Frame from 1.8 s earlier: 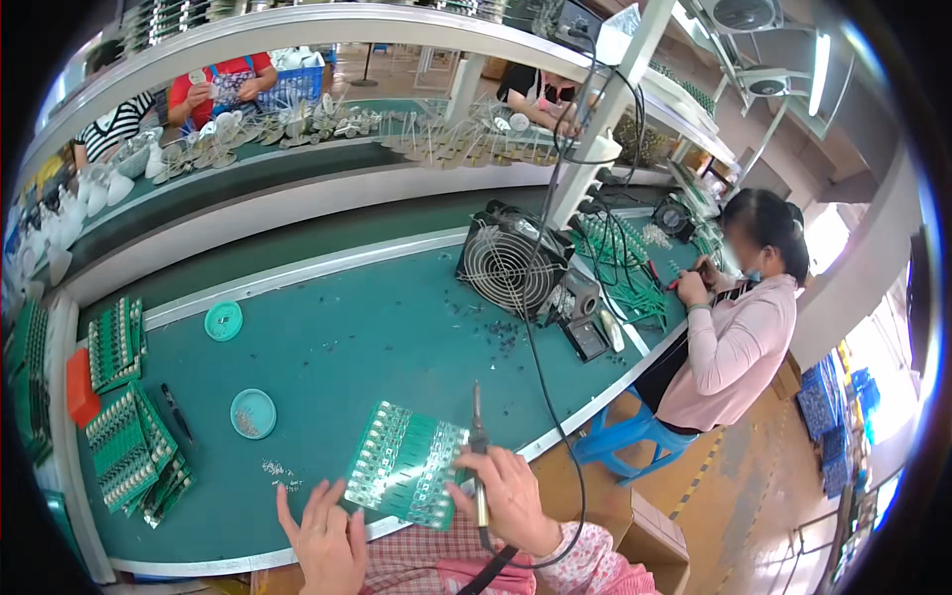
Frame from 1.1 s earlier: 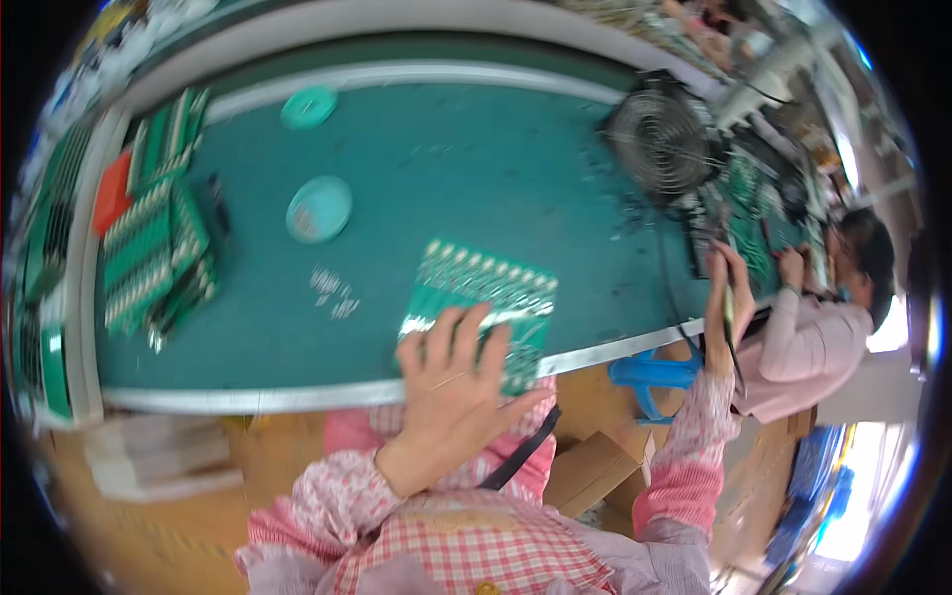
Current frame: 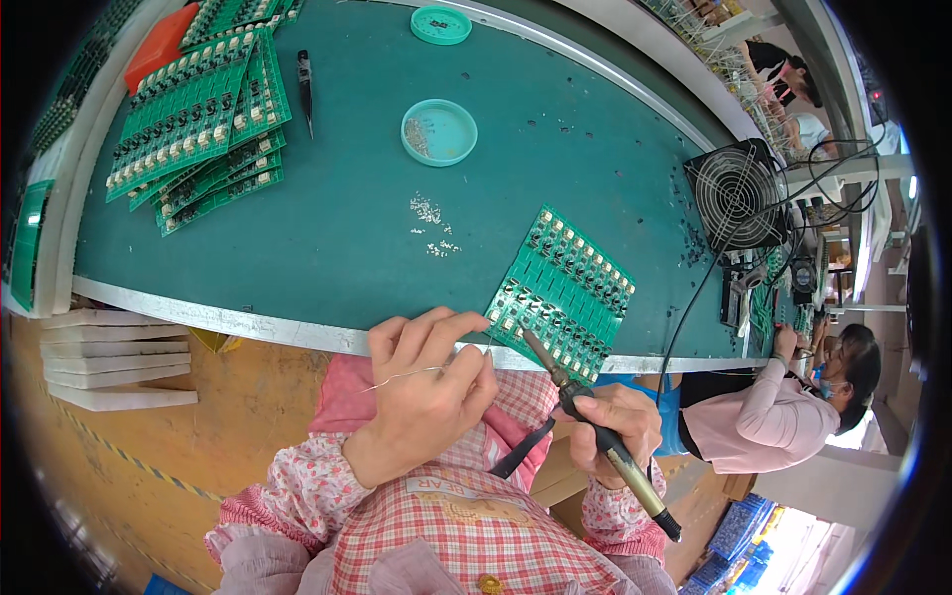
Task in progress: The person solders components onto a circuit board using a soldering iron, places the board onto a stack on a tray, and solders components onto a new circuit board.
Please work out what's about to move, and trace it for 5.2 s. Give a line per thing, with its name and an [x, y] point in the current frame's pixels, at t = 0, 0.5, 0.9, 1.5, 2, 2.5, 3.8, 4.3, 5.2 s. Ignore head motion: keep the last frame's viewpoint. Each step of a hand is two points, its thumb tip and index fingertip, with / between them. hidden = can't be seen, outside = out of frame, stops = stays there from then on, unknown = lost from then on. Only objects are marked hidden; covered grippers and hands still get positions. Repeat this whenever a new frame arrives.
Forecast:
green circuit board panel: [559, 297] [559, 297] [559, 297] [551, 294] [541, 297] [538, 297] [555, 277] stops
soldering iron: [598, 427] [582, 427] [555, 427] [588, 392] [612, 319] [604, 308] [561, 360] [616, 393] [553, 407]
thin solder wire: [416, 370] [417, 371] [418, 370] [397, 335] [388, 316] [391, 318] [444, 375] [407, 340] [420, 342]
left hand: [478, 363]/[464, 375] [480, 361]/[469, 369] [476, 360]/[466, 366] [463, 333]/[453, 341] [459, 318]/[447, 323] [462, 318]/[450, 327] [500, 384]/[489, 381] [473, 331]/[461, 343] [479, 328]/[470, 332]
right hand: [559, 419]/[582, 401] [542, 411]/[559, 398] [534, 412]/[536, 401] [565, 383]/[584, 369] [602, 306]/[599, 303] [593, 293]/[590, 293] [540, 382]/[533, 366] [587, 379]/[599, 366] [532, 390]/[532, 381]

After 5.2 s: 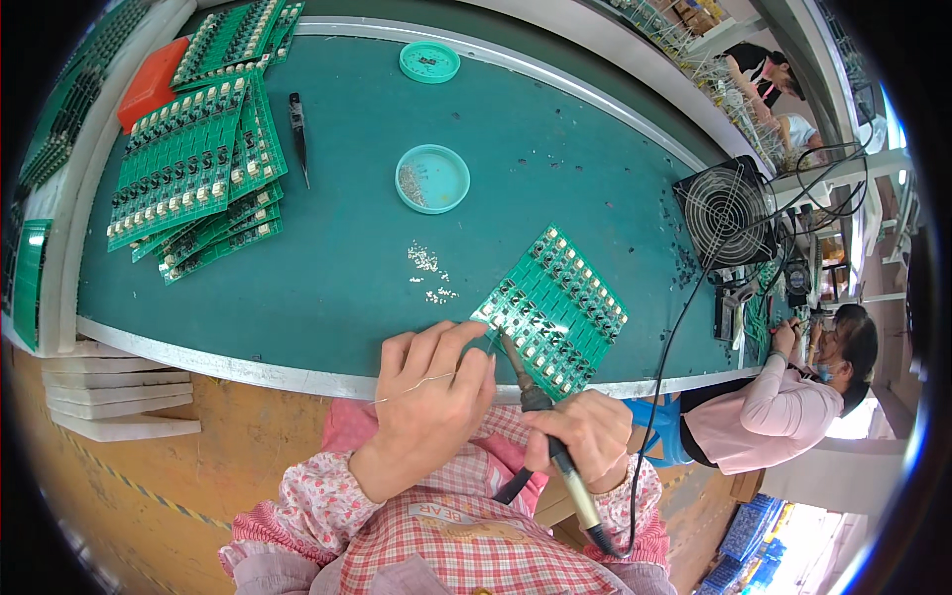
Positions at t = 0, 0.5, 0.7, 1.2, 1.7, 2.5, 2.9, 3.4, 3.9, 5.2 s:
soldering iron: [552, 437] [580, 443] [597, 436] [570, 431] [541, 441] [577, 427] [538, 444] [595, 439] [583, 433] [725, 398]
left hand: [480, 365]/[471, 370] [476, 370]/[468, 373] [481, 373]/[474, 374] [481, 363]/[473, 363] [480, 366]/[471, 365] [482, 357]/[475, 358] [480, 360]/[475, 359] [486, 370]/[478, 374] [492, 367]/[485, 361] [496, 382]/[479, 378]
right hand: [532, 421]/[531, 414] [556, 425]/[557, 416] [575, 424]/[581, 415] [548, 415]/[556, 404] [525, 422]/[523, 414] [557, 411]/[560, 401] [519, 423]/[520, 414] [575, 426]/[578, 417] [565, 422]/[566, 411] [725, 384]/[724, 375]

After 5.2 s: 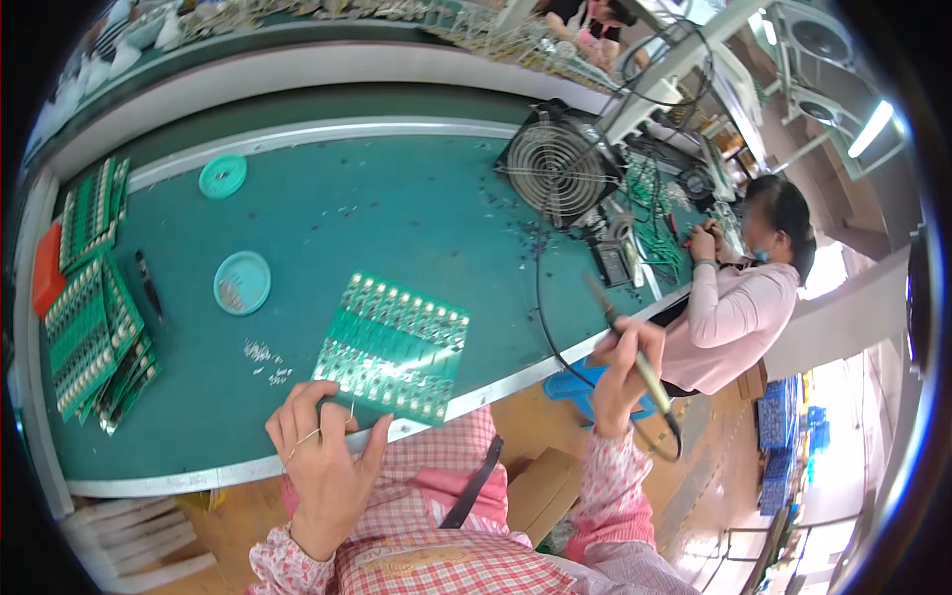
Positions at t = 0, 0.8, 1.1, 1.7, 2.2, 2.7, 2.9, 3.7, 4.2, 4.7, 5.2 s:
soldering iron: [631, 345] [471, 375] [458, 378] [450, 398] [485, 400] [478, 440] [470, 441] [442, 466] [474, 455] [460, 446] [441, 465]
thin solder wire: [305, 437] [305, 438] [309, 443] [332, 456] [304, 445] [322, 441] stops
left hand: [375, 424]/[348, 428] [346, 415]/[354, 392] [347, 419]/[356, 387] [380, 442]/[381, 424] [366, 424]/[355, 436] [371, 417]/[359, 425] [372, 416]/[359, 419] [368, 414]/[358, 414] stops
right hand: [624, 331]/[619, 323] [443, 398]/[452, 367] [437, 399]/[437, 367] [426, 427]/[419, 401] [453, 416]/[461, 388] [443, 431]/[454, 417] [434, 433]/[448, 419] [428, 461]/[412, 446] [443, 442]/[448, 435] [428, 435]/[435, 426] [419, 462]/[411, 447]

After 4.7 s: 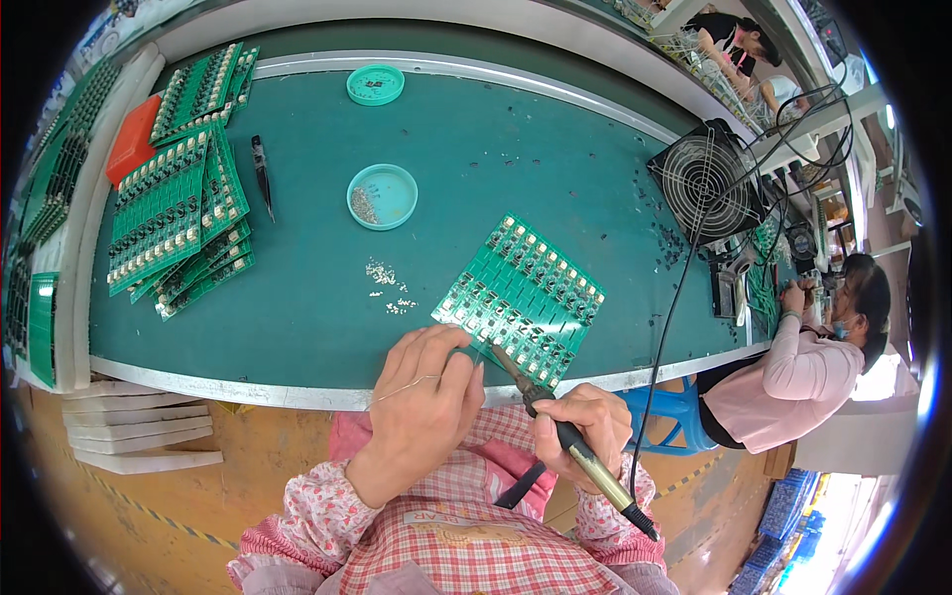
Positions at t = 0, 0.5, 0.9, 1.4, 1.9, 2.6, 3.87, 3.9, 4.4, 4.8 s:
soldering iron: [565, 431] [533, 445] [585, 433] [563, 421] [604, 427] [573, 441] [586, 449] [586, 449] [557, 458] [585, 459]
thin solder wire: [414, 381] [415, 382] [398, 370] [403, 365] [410, 380] [425, 382] [436, 388] stops
left hand: [471, 371]/[463, 368] [470, 370]/[463, 367] [460, 371]/[450, 377] [464, 361]/[453, 362] [473, 377]/[465, 377] [479, 378]/[478, 372] [493, 387]/[488, 382] stops
right hand: [534, 412]/[549, 406] [508, 436]/[512, 420] [546, 417]/[558, 410] [526, 401]/[541, 393] [572, 415]/[590, 407] [540, 421]/[556, 417] [560, 431]/[575, 424] [558, 431]/[573, 424] [538, 437]/[542, 431] [557, 438]/[569, 434]

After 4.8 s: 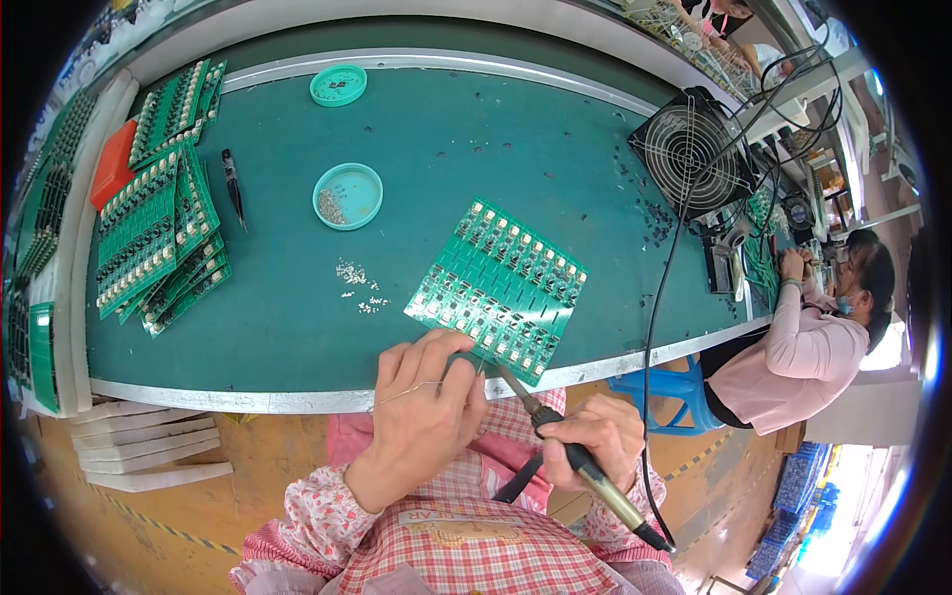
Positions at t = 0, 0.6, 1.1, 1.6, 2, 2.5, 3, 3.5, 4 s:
green circuit board panel: [495, 290] [495, 290] [495, 290] [494, 288] [475, 279] stops
soldering iron: [574, 451] [567, 438] [549, 447] [720, 345] [736, 316] [578, 410] [586, 425] [575, 425] [546, 435]
thin solder wire: [416, 385] [419, 377] [416, 383] [424, 364] [396, 376] [428, 437] [399, 396] stops
left hand: [471, 381]/[467, 378] [474, 374]/[471, 368] [470, 378]/[467, 374] [500, 381]/[475, 367] [470, 378]/[458, 369] [487, 431]/[479, 430] [463, 383]/[453, 395] [467, 379]/[456, 391] [468, 381]/[457, 387]
right hand: [544, 431]/[554, 426] [537, 420]/[551, 413] [524, 429]/[527, 424] [713, 322]/[719, 314] [728, 292]/[727, 283] [546, 424]/[554, 415] [556, 418]/[571, 406] [541, 413]/[550, 405] [535, 425]/[526, 421]

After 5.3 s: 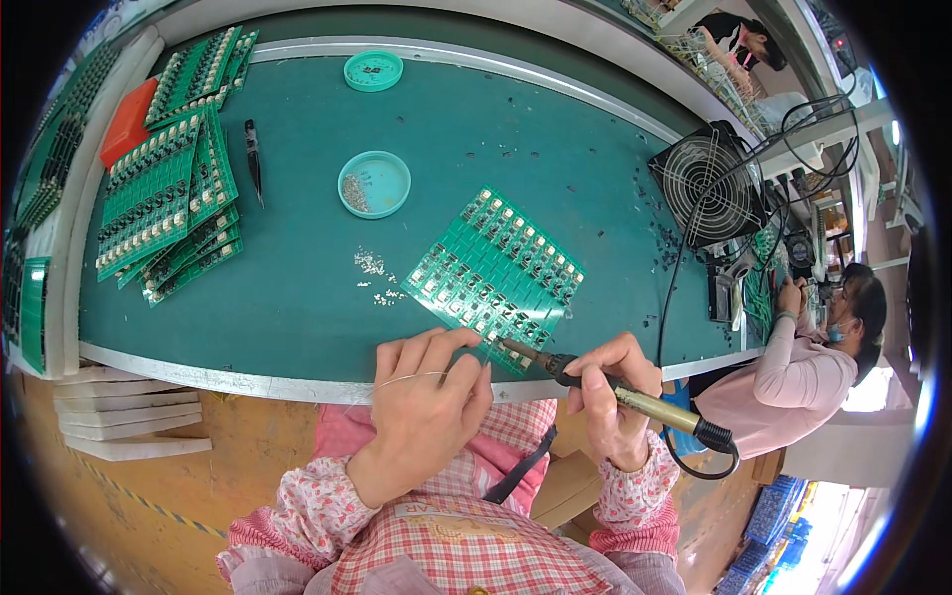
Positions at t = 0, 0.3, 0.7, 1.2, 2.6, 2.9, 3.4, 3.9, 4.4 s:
soldering iron: [607, 385] [625, 392] [601, 433] [583, 443] [621, 366] [621, 363] [641, 393] [599, 438] [554, 454]
right hand: [580, 367]/[577, 368] [600, 375]/[595, 377] [582, 419]/[584, 416] [563, 425]/[565, 420] [616, 343]/[597, 355] [611, 339]/[594, 353] [638, 376]/[620, 383] [579, 426]/[579, 418] [535, 436]/[540, 431]

